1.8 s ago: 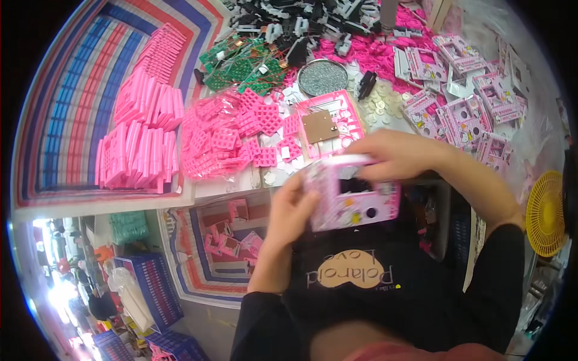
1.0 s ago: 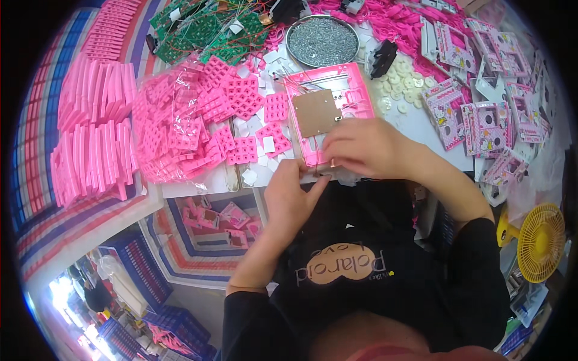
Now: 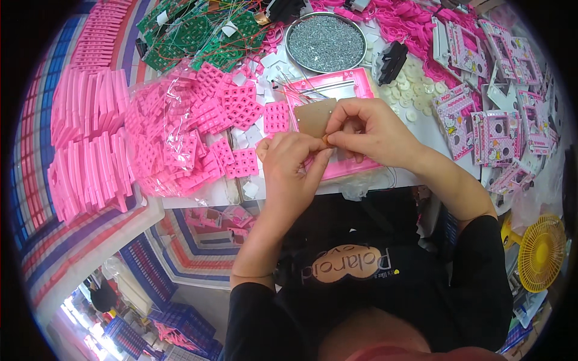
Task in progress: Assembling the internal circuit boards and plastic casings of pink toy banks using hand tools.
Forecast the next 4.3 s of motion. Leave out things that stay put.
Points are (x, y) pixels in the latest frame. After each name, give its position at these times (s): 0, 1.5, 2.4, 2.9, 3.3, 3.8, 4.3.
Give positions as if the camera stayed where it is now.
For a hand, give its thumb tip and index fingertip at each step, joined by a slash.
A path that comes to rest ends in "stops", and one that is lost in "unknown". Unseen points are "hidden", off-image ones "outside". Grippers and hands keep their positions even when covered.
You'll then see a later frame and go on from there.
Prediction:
left hand: (326, 153)/(321, 149) (319, 154)/(319, 153) (315, 152)/(315, 150) (318, 155)/(320, 141) (319, 157)/(321, 148) (274, 153)/(275, 160) (302, 168)/(308, 150)
right hand: (331, 140)/(332, 137) (339, 143)/(337, 140) (334, 163)/(336, 156) (342, 168)/(339, 160) (340, 172)/(334, 163) (339, 173)/(330, 155) (342, 177)/(337, 163)

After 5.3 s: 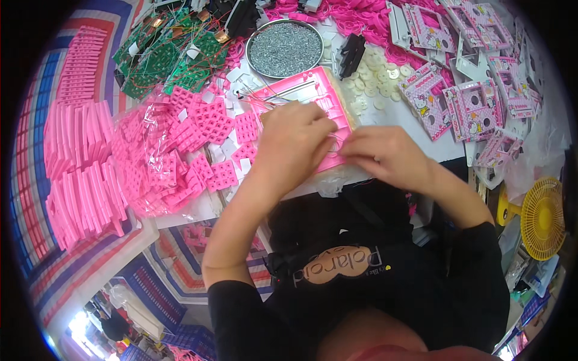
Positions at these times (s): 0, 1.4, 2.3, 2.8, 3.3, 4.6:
left hand: (328, 137)/(331, 128) (330, 185)/(343, 161) (334, 173)/(335, 158) (254, 91)/(251, 89) (257, 114)/(255, 104) (275, 97)/(268, 91)
right hand: (352, 159)/(346, 152) (348, 145)/(343, 135) (291, 94)/(297, 86) (308, 140)/(293, 138) (290, 93)/(273, 88) (315, 97)/(311, 91)

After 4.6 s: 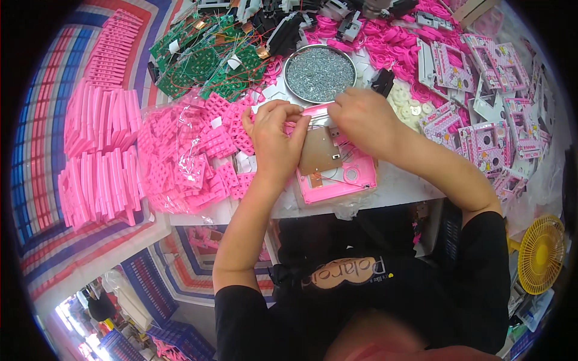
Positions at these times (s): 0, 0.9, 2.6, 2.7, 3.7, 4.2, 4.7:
left hand: (306, 119)/(300, 113) (333, 129)/(329, 125) (323, 104)/(317, 102) (315, 98)/(308, 97) (295, 117)/(292, 111) (307, 121)/(303, 116) (310, 127)/(307, 123)
right hand: (342, 125)/(340, 118) (349, 148)/(351, 143) (351, 149)/(341, 137) (352, 149)/(343, 138) (304, 107)/(309, 101) (323, 120)/(317, 107) (331, 129)/(317, 111)

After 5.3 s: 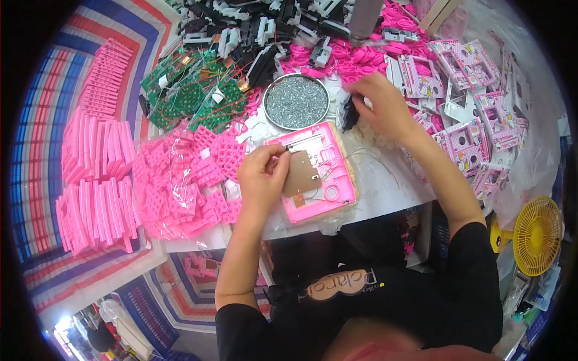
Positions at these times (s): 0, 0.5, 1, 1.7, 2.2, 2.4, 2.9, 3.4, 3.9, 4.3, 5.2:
black and gray plastic roller mechanism: hidden (360, 67) (304, 159) (304, 167) (300, 170) (296, 172) (301, 173) (299, 180) (300, 175) (314, 169) (316, 165)
gray electric screwdriver: (366, 16) (366, 16) (366, 16) (366, 16) (366, 16) (366, 16) (366, 16) (366, 16) (366, 16) (366, 16) (437, 102)
left hand: (284, 153)/(281, 149) (282, 159)/(278, 155) (286, 161)/(285, 155) (287, 171)/(287, 165) (291, 164)/(288, 160) (291, 163)/(288, 164) (293, 166)/(289, 165) (290, 171)/(285, 171) (296, 163)/(290, 160) (300, 107)/(293, 103) (311, 174)/(301, 177)
right hand: (351, 101)/(343, 90) (359, 77)/(357, 54) (314, 161)/(306, 133) (312, 175)/(301, 158) (315, 181)/(305, 169) (314, 177)/(305, 164) (322, 179)/(309, 166) (317, 178)/(305, 166) (317, 184)/(307, 165) (400, 12)/outside (361, 126)/(342, 88)

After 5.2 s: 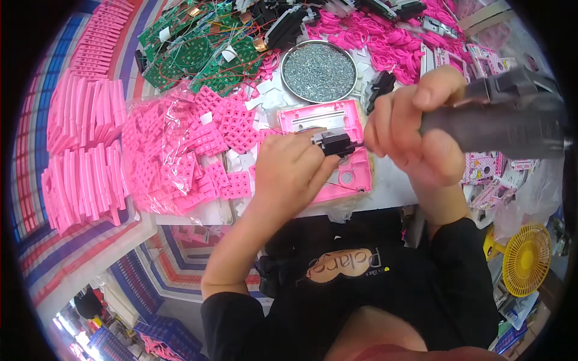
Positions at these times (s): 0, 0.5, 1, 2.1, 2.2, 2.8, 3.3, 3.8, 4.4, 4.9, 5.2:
black and gray plastic roller mechanism: (332, 143) (333, 145) (322, 154) (323, 153) (320, 154) (327, 148) (321, 116) (316, 118) (322, 115) stops
gray electric screwdriver: (492, 122) (468, 150) (442, 144) (426, 188) (420, 185) (431, 43) hidden hidden (432, 59) (490, 94) (479, 124)
left hand: (331, 156)/(321, 159) (328, 164)/(325, 156) (319, 174)/(307, 148) (324, 171)/(311, 148) (324, 171)/(311, 149) (320, 170)/(313, 143) (308, 153)/(295, 120) (305, 152)/(300, 121) (319, 65)/(312, 66) (337, 140)/(332, 137) (341, 148)/(338, 144)
right hand: (437, 136)/(421, 79) (388, 182)/(383, 121) (347, 156)/(347, 115) (317, 176)/(320, 155) (311, 174)/(315, 157) (339, 167)/(322, 106) (332, 104)/(341, 105) (334, 128)/(330, 111) (441, 83)/(438, 44) (421, 110)/(388, 53) (407, 144)/(385, 97)

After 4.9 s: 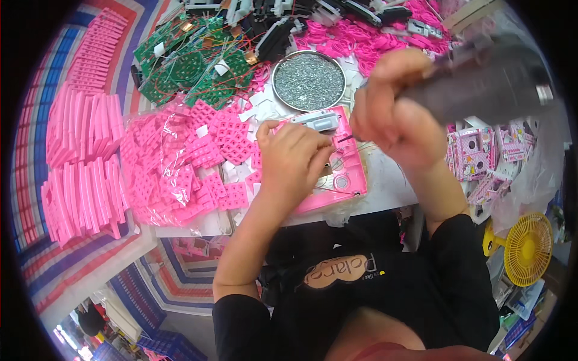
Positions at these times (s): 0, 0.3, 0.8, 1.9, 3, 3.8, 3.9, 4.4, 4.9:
pink casing with brown circuit board: (322, 162) (322, 162) (322, 162) (206, 270) hidden hidden hidden hidden hidden
gray electric screwdriver: (470, 86) (462, 117) (411, 61) hidden (362, 29) stops
empty pink casing with keypad holes: hidden hidden hidden hidden hidden (49, 182) (27, 189) (291, 174) (263, 166)
left hand: (328, 147)/(322, 143) (332, 154)/(328, 150) (319, 133)/(315, 127) (218, 286)/(205, 279) (333, 198)/(331, 171) (53, 182)/(34, 187) (47, 178)/(26, 188) (255, 169)/(263, 152) (212, 174)/(221, 155)
right hand: (400, 108)/(365, 58) (389, 141)/(366, 100) (332, 82)/(332, 70) (411, 39)/(412, 28) (340, 153)/(340, 148) (358, 163)/(352, 147) (359, 160)/(354, 146) (427, 51)/(427, 46) (421, 44)/(421, 36)

